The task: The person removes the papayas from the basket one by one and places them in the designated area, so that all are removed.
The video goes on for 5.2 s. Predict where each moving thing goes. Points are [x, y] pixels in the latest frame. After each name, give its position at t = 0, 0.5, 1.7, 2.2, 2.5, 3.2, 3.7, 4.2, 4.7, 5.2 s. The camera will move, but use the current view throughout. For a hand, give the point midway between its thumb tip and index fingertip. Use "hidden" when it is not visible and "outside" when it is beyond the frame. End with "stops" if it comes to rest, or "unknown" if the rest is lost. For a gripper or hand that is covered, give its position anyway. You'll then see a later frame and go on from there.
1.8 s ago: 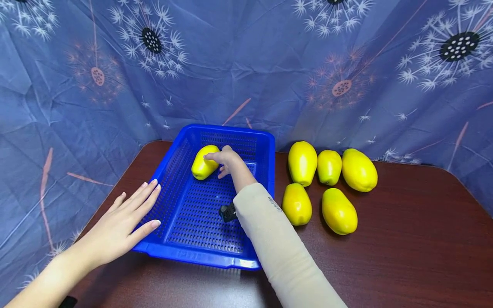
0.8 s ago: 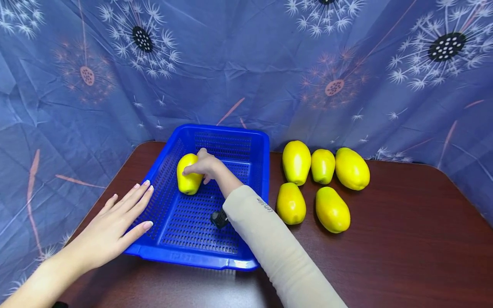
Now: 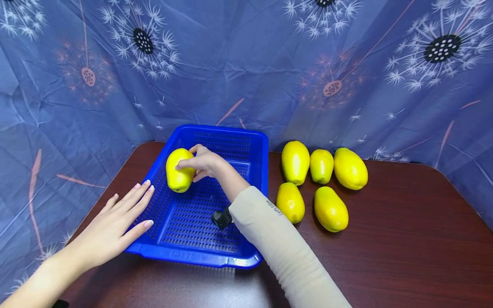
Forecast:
yellow papaya: [180, 169] [177, 164] [174, 150] [177, 146] [177, 144] [194, 151] [216, 157] [243, 155] [274, 156] [297, 160]
right hand: [186, 161] [184, 154] [183, 138] [187, 133] [188, 131] [206, 136] [228, 141] [256, 140] [287, 142] [310, 146]

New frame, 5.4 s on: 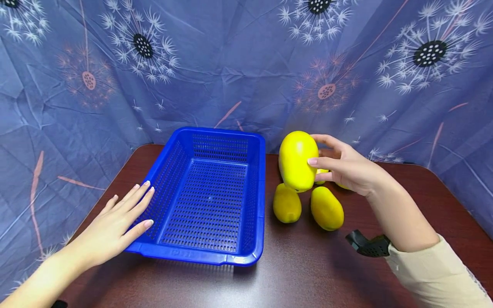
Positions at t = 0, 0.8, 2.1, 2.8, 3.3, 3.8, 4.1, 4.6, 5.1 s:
yellow papaya: [299, 161] [326, 165] [359, 188] hidden hidden hidden [357, 210] [357, 210] hidden
right hand: [311, 148] [341, 156] [376, 180] unknown

